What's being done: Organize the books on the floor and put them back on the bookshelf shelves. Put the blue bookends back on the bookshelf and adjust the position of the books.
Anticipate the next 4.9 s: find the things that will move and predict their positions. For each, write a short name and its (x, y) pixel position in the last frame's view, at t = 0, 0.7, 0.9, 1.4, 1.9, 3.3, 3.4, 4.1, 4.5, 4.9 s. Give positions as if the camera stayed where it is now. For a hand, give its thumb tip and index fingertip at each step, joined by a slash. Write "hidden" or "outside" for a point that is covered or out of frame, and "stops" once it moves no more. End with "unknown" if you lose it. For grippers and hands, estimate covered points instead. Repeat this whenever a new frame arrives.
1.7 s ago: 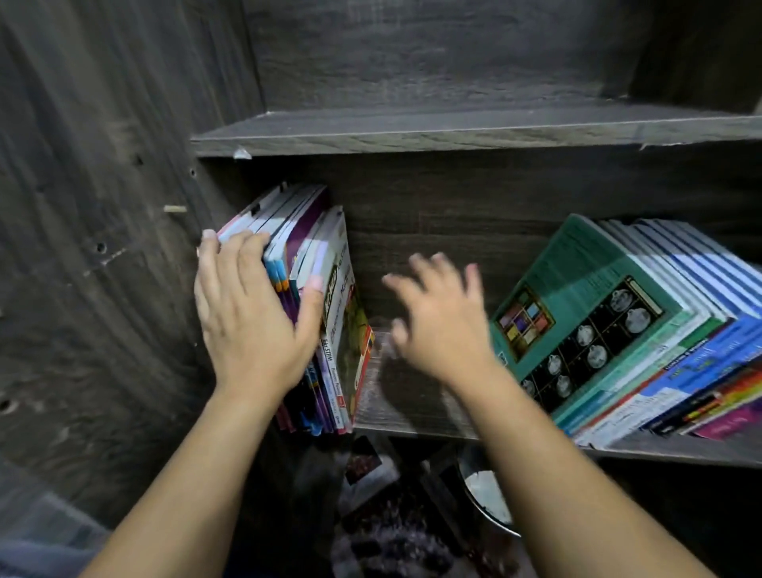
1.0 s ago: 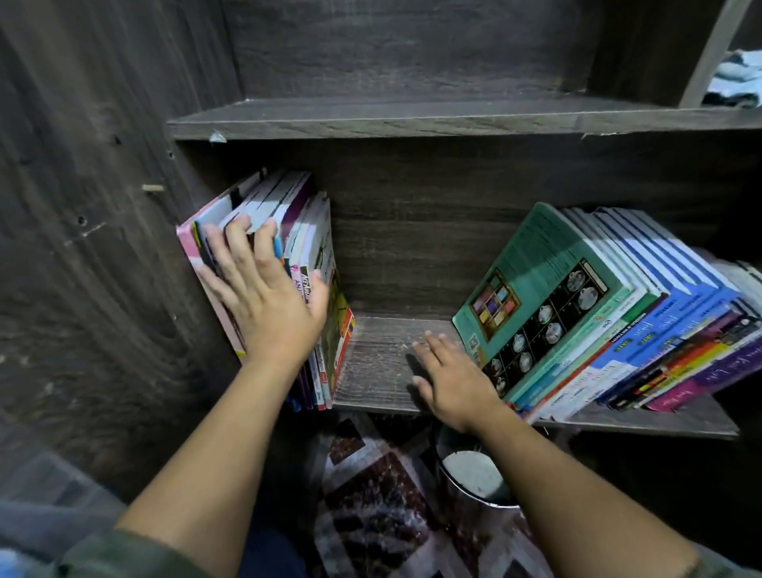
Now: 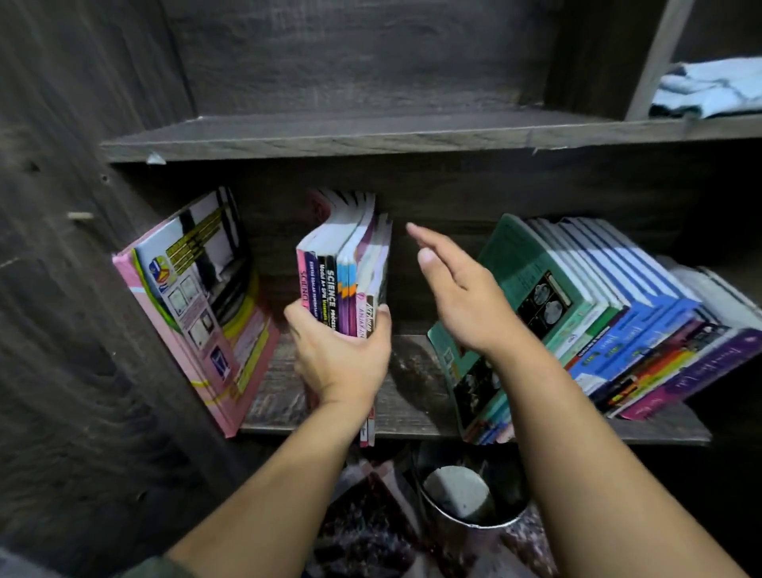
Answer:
bunch of science workbooks: (331, 298) (411, 314) (413, 317) (456, 300) (444, 318) (467, 373) stops
large pink hardcover book: (202, 310) (202, 310) (202, 310) (202, 310) (202, 310) (404, 278) (447, 284) (437, 327) stops
bunch of teal and white textbooks: (370, 304) (456, 352) (455, 360) (494, 361) (485, 406) (561, 375) stops
left hand: (382, 306)/(321, 303) (463, 417)/(395, 339) (463, 433)/(392, 354) (504, 407)/(439, 357) (431, 403)/(404, 331) (411, 283)/(404, 283) (467, 293)/(446, 265) (590, 370)/(553, 287) (626, 506)/(633, 461) (614, 486)/(623, 426)
right hand: (420, 252)/(407, 228) (420, 279)/(454, 238) (425, 278)/(471, 238) (461, 268)/(500, 224) (464, 272)/(475, 234) (501, 261)/(521, 237) (509, 252)/(512, 244) (651, 340)/(622, 303) outside/(676, 559) outside

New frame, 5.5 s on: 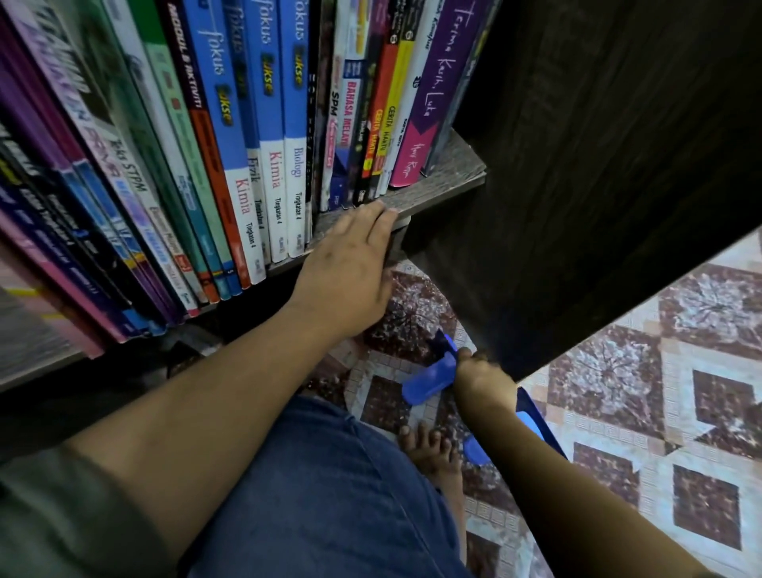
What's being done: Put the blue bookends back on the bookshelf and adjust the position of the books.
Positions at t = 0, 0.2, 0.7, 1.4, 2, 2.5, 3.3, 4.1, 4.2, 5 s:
bunch of science workbooks: (83, 232) (83, 232) (83, 232) (83, 232) (83, 232) (83, 232) (83, 232) (38, 75) (42, 75) outside
large pink hardcover book: (48, 304) (48, 304) (48, 304) (48, 304) (48, 304) (48, 304) (48, 304) outside outside outside
blue bookend: (441, 369) (451, 376) (457, 369) hidden hidden outside hidden hidden hidden hidden
left hand: (391, 265)/(390, 198) (387, 277)/(390, 202) (403, 322)/(417, 265) outside outside outside outside outside outside outside
right hand: (472, 366)/(468, 354) (480, 377)/(477, 368) (473, 322)/(482, 317) outside outside outside outside outside outside outside

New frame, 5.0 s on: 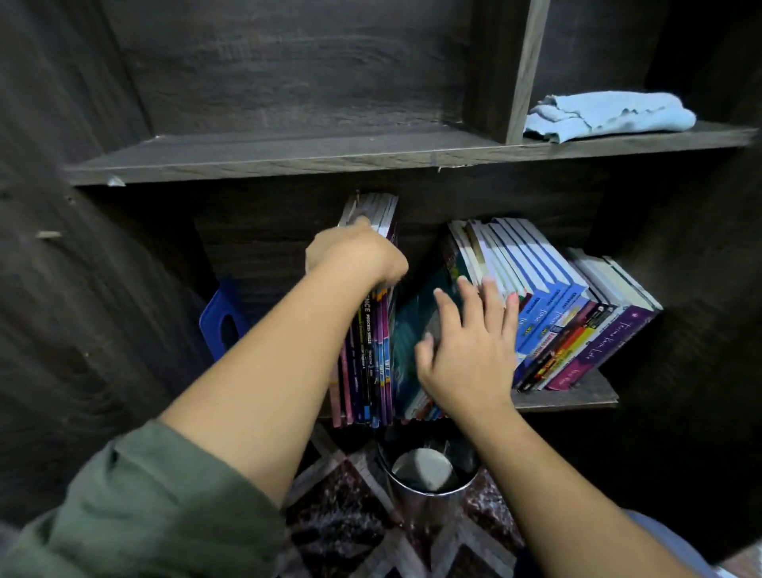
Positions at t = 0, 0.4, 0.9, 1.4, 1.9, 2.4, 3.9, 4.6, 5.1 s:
bunch of science workbooks: (369, 328) (343, 337) (310, 309) (236, 294) (213, 297) (217, 300) (222, 312) (192, 269) (192, 269)
large pink hardcover book: (338, 369) (322, 393) (270, 288) (179, 276) (139, 283) (122, 272) (107, 271) (99, 275) (99, 275)
bunch of teal and white textbooks: (423, 316) (423, 316) (423, 316) (423, 316) (423, 316) (423, 316) (423, 316) (410, 317) (296, 290)
left hand: (376, 269)/(354, 213) (355, 271)/(311, 205) (343, 315)/(282, 315) (258, 300)/(194, 298) (228, 302)/(143, 276) (213, 295)/(174, 263) (194, 270)/(164, 266) (168, 274)/(180, 257) (151, 283)/(179, 257)
right hand: (430, 338)/(446, 295) (422, 343)/(442, 290) (447, 320)/(463, 284) (440, 311)/(457, 293) (443, 313)/(460, 294) (446, 321)/(459, 295) (449, 307)/(473, 276) (417, 301)/(470, 257) (291, 281)/(301, 247)

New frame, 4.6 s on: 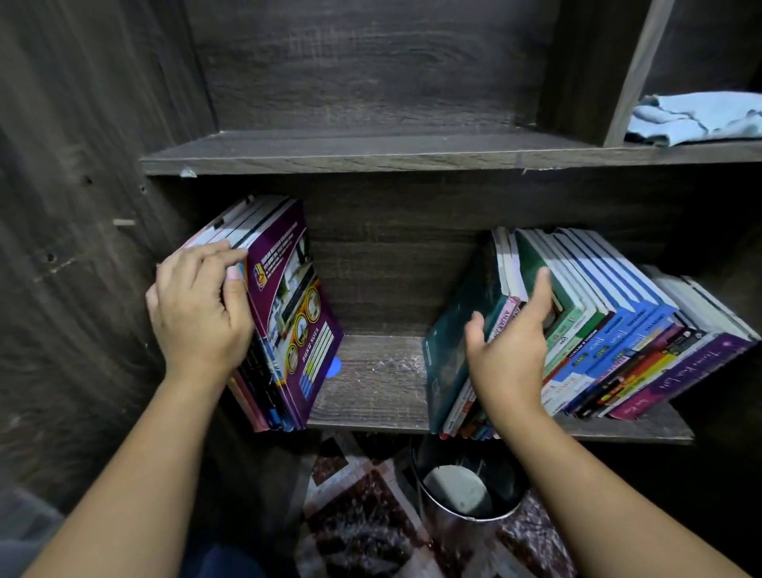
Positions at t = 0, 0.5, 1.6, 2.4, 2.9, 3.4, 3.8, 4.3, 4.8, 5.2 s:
bunch of teal and white textbooks: (467, 328) (344, 291) (298, 320) (282, 326) stops
bunch of green textbooks: (560, 310) (560, 310) (560, 310) (560, 310) (489, 330) (315, 309) (298, 323) (314, 331) (314, 340) (314, 340)
left hand: (230, 268)/(241, 251) (216, 277)/(241, 251) (257, 284)/(239, 263) (257, 287)/(232, 255) (259, 284)/(240, 255) (240, 287)/(245, 250) (238, 283)/(241, 253) (279, 294)/(234, 258) (310, 309)/(234, 260) (309, 305)/(235, 259)
right hand: (482, 312)/(545, 267) (352, 282)/(368, 247) (321, 379)/(311, 320) (538, 317)/(578, 277) (489, 312)/(536, 266) (326, 311)/(340, 275) (289, 397)/(325, 305) (315, 417)/(329, 325) (481, 327)/(510, 278) (549, 319)/(606, 277)

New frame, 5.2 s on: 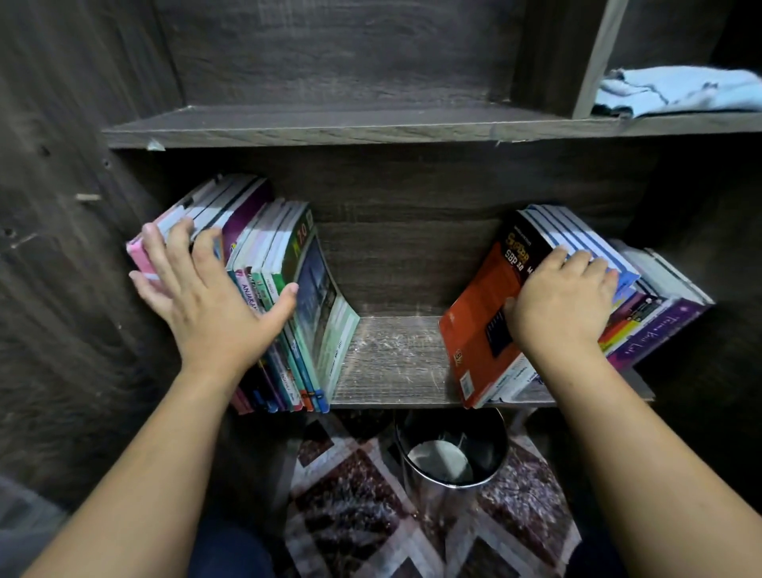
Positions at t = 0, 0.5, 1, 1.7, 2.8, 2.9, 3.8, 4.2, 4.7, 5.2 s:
bunch of orange and blue textbooks: (494, 316) (476, 305) (374, 290) (315, 315) stops
bunch of blue Fokus textbooks: (619, 280) (619, 280) (619, 280) (619, 280) (619, 280) (528, 303) (348, 272) (326, 302) (357, 309) (354, 320)
left hand: (289, 282)/(210, 236) (290, 282)/(210, 237) (256, 271)/(214, 234) (237, 275)/(215, 233) (306, 278)/(254, 242) (305, 277)/(256, 242) (275, 266)/(257, 253) (277, 281)/(259, 255) (296, 277)/(284, 253) (303, 300)/(262, 257)
right hand: (523, 291)/(575, 249) (488, 273)/(538, 215) (376, 270)/(379, 246) (304, 322)/(329, 247) (550, 291)/(587, 251) (555, 290)/(581, 247) (361, 256)/(394, 250) (328, 310)/(355, 278) (321, 387)/(367, 314) (374, 308)/(373, 297)

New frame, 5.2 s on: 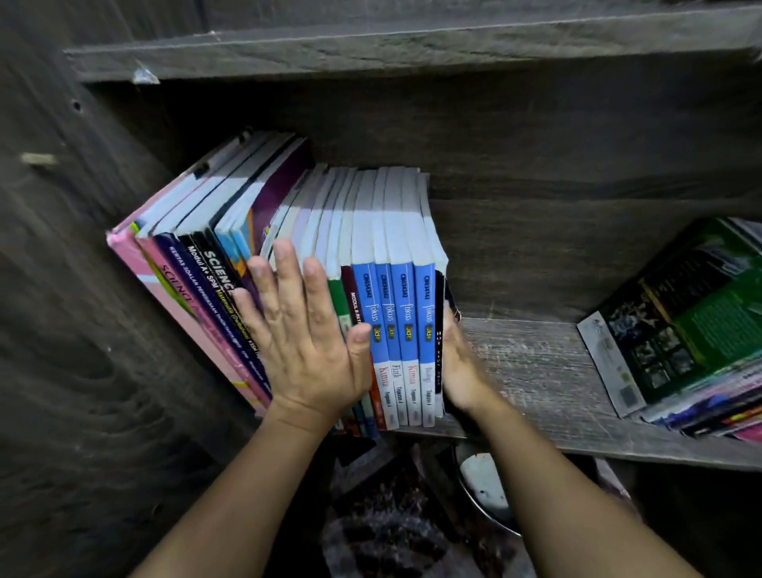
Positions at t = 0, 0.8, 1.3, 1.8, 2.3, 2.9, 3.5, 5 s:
bunch of blue Fokus textbooks: (417, 328) (406, 315) (409, 320) (400, 317) stops
bunch of small books with dark green cover: (685, 328) (685, 328) (685, 328) (685, 328) (685, 328) (718, 329) (644, 317) (484, 311)
left hand: (360, 318)/(304, 257) (341, 317)/(288, 257) (355, 310)/(303, 244) (580, 426)/(574, 372) (559, 427)/(541, 376) (560, 428)/(541, 378) (546, 315)/(534, 271) (500, 280)/(473, 243)
right hand: (446, 317)/(440, 296) (392, 316)/(432, 240) (398, 323)/(426, 241) (736, 355)/(753, 315) (736, 321)/outside (722, 316)/outside (637, 303)/(692, 276) (511, 318)/(510, 282)

